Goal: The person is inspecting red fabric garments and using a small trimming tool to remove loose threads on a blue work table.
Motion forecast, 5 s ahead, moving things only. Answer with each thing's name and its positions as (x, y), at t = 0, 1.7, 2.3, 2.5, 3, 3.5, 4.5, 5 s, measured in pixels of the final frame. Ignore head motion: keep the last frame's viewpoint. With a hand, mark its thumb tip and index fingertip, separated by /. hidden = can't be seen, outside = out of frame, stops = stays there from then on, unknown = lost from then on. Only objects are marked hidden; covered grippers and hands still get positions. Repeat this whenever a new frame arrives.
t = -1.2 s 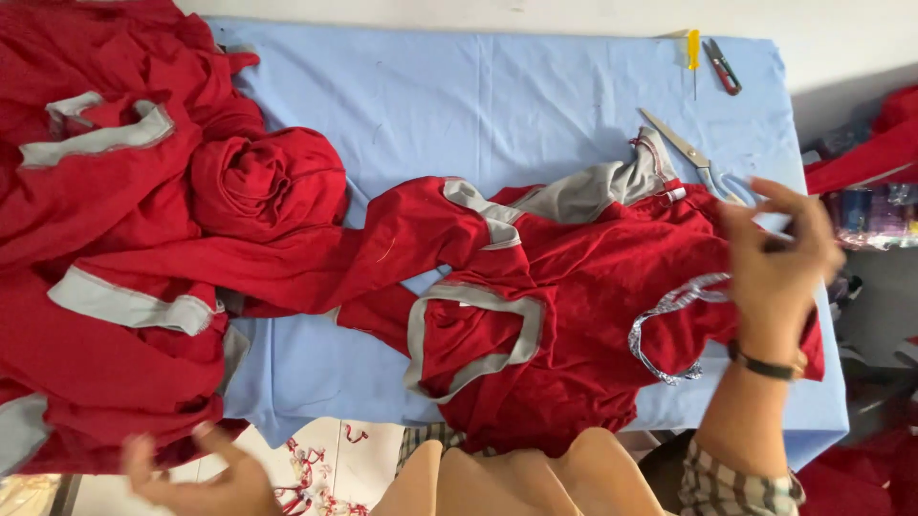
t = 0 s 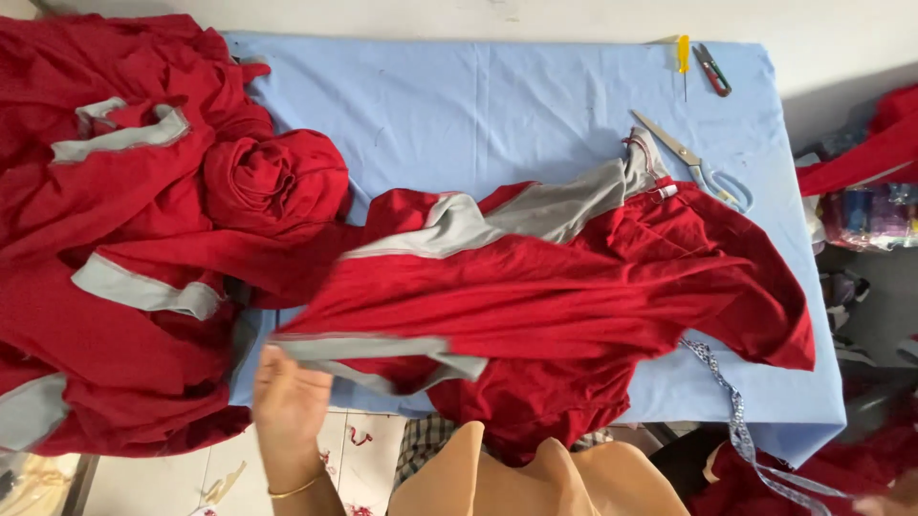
red long-sleeved shirt with grey panels: (552, 294) (536, 177) (507, 188) (499, 199) (452, 203) (453, 194) (451, 234) (449, 233)
black thread snips on a patterned cord: hidden (743, 343) (667, 341) (663, 325) (655, 289) (763, 226) (579, 296) (579, 296)
left hand: (286, 353)/(280, 354) outside (528, 295)/(534, 287) (443, 282)/(449, 275) (252, 261)/(274, 255) (201, 250)/(236, 242) (480, 286)/(445, 239) (493, 226)/(487, 228)
right hand: (829, 391)/(839, 410) (698, 331)/(714, 365) (627, 332)/(620, 311) (585, 315)/(621, 268) (604, 297)/(620, 274) (711, 220)/(735, 218) (564, 288)/(570, 273) (564, 285)/(570, 273)

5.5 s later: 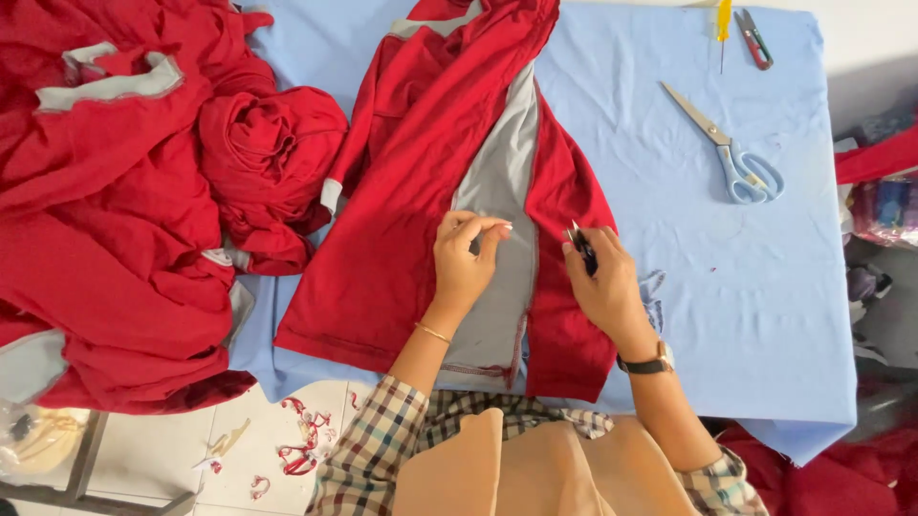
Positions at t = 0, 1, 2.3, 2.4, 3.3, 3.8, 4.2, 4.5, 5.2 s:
red long-sleeved shirt with grey panels: (459, 193) (458, 195) (458, 218) stops
black thread snips on a patterned cord: (582, 248) (574, 226) (591, 237) (586, 248) (510, 431) (521, 372) (547, 378) (528, 370) (525, 383)
left hand: (506, 224)/(506, 231) (528, 243)/(513, 219) (439, 334)/(449, 350) (411, 379)/(419, 398) (454, 371)/(444, 356) (496, 392)/(489, 364) (511, 382)/(503, 376) (470, 373)/(471, 371) (499, 388)/(492, 384)
right hand: (566, 246)/(571, 241) (558, 222)/(564, 221) (579, 237)/(579, 238) (563, 250)/(567, 246) (510, 449)/(489, 430) (508, 376)/(504, 368) (517, 382)/(513, 378) (501, 382)/(503, 372) (519, 396)/(532, 391)

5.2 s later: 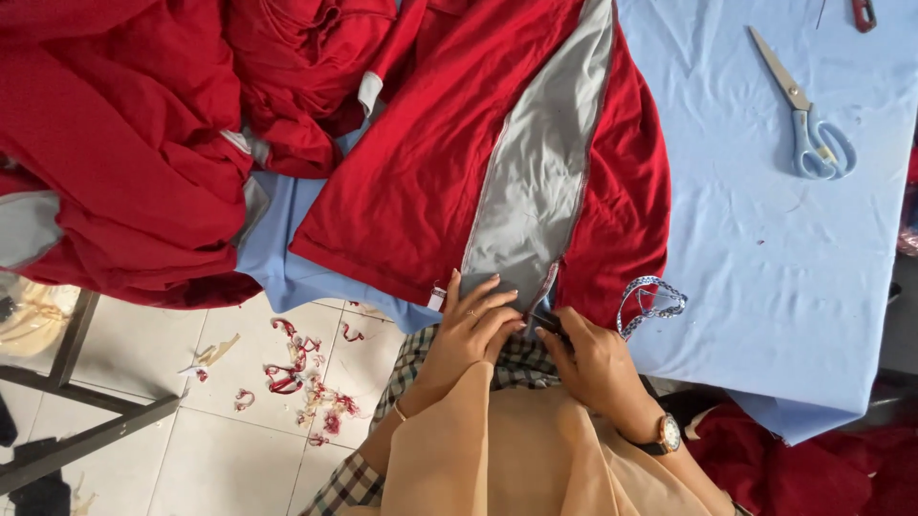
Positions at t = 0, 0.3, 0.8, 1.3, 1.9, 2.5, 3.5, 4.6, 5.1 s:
black thread snips on a patterned cord: (549, 324) (541, 330) (538, 328) (533, 322) (513, 322) (562, 356) (573, 328) (581, 234) (591, 248)
left hand: (526, 323)/(519, 319) (521, 328)/(514, 329) (530, 334)/(521, 336) (493, 313)/(493, 318) (495, 315)/(492, 325) (436, 351)/(436, 378) (470, 346)/(469, 343) (347, 241)/(377, 257) (409, 273)/(394, 255)
right hand: (542, 336)/(555, 333) (544, 342)/(558, 345) (543, 338)/(559, 350) (531, 338)/(546, 333) (523, 342)/(533, 333) (546, 366)/(570, 366) (542, 328)/(539, 322) (552, 233)/(547, 229) (548, 261)/(554, 225)

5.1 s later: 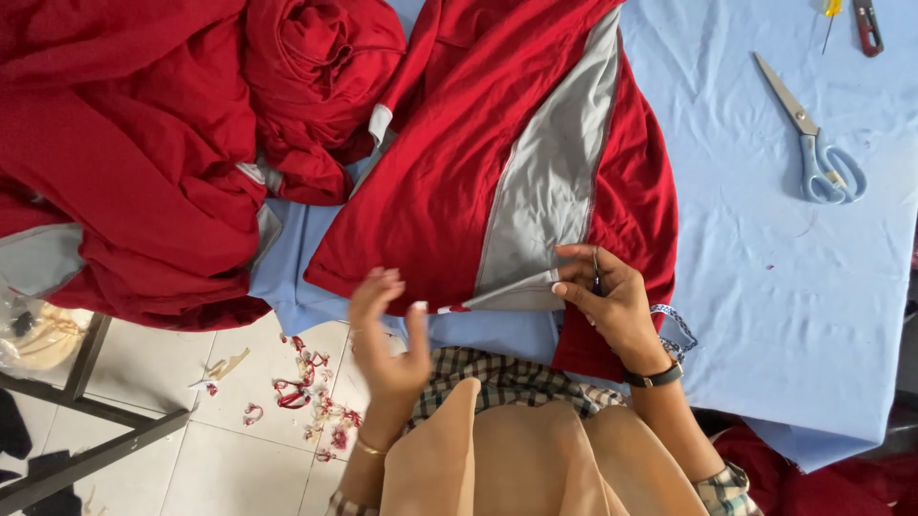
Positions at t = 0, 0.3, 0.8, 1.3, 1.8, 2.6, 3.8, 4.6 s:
black thread snips on a patterned cord: (597, 275) (592, 290) (576, 314) (573, 312) (575, 317) (585, 290) (587, 318) (568, 266)
left hand: (416, 302)/(401, 285) (554, 284)/(550, 278) (553, 294)/(555, 288) (553, 292)/(546, 298) (558, 294)/(547, 305) (552, 345)/(518, 356) (563, 302)/(567, 299) (575, 422)/(531, 433)
right hand: (554, 288)/(560, 252) (556, 293)/(566, 275) (565, 320)/(569, 322) (563, 313)/(570, 319) (567, 320)/(573, 328) (565, 288)/(567, 275) (572, 325)/(587, 322) (543, 265)/(553, 238)

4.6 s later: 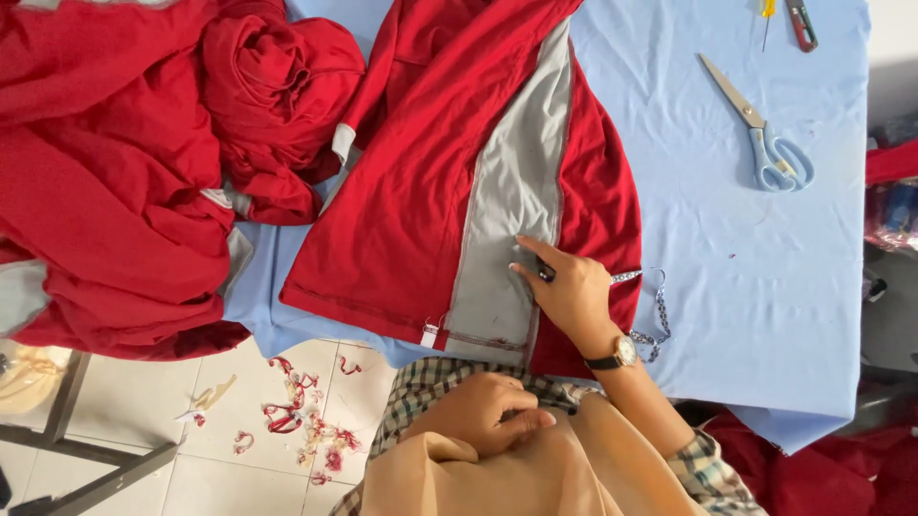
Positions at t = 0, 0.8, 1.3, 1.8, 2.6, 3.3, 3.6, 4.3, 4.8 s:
red long-sleeved shirt with grey panels: (476, 172) (480, 184) (482, 161) (489, 152) (502, 135) (534, 157) (523, 165) (578, 144) (566, 153)
black thread snips on a patterned cord: (539, 267) (567, 290) (523, 256) (563, 292) (615, 352) (851, 309) (574, 342) outside outside
left hand: (552, 418)/(512, 433) (505, 353)/(501, 356) (481, 355)/(485, 359) unknown
right hand: (515, 267)/(523, 240) (536, 294)/(543, 287) (522, 258)/(513, 241) (548, 295)/(553, 293) (585, 351)/(584, 331) (855, 289)/(843, 310) (533, 339)/(559, 277) (890, 270)/(917, 283) outside

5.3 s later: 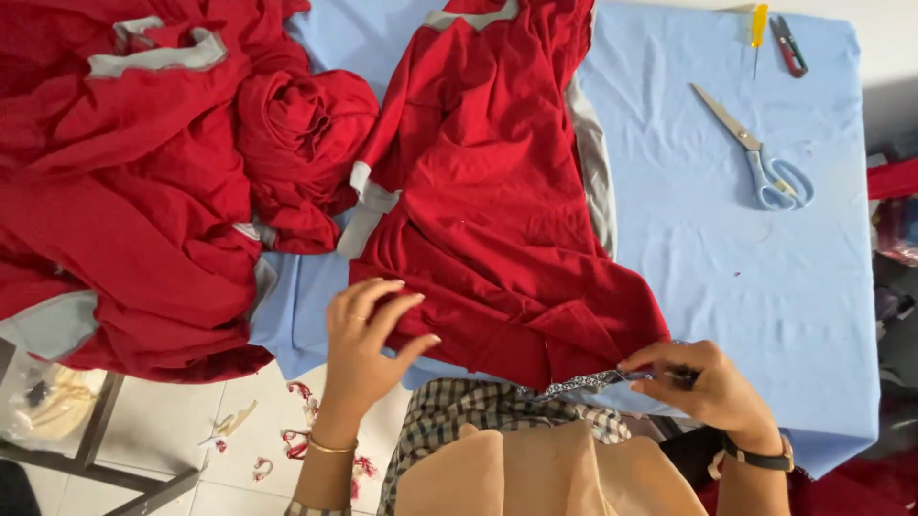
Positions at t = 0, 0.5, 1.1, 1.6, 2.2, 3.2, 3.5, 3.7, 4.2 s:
black thread snips on a patterned cord: (671, 376) (607, 416) (596, 250) (564, 261) (530, 270) (507, 278) (502, 271) (511, 270) (587, 274)
left hand: (433, 331)/(417, 297) (406, 334)/(407, 332) (381, 233)/(367, 240) (508, 269)/(489, 239) (450, 254)/(460, 264) (475, 263)/(476, 267) (476, 266)/(477, 270) (471, 268)/(474, 274) (496, 290)/(464, 259)
right hand: (630, 383)/(620, 368) (585, 420)/(575, 407) (569, 249)/(581, 241) (538, 246)/(543, 239) (515, 266)/(517, 260) (499, 281)/(516, 288) (499, 274)/(515, 285) (505, 270)/(517, 279) (583, 239)/(574, 248)

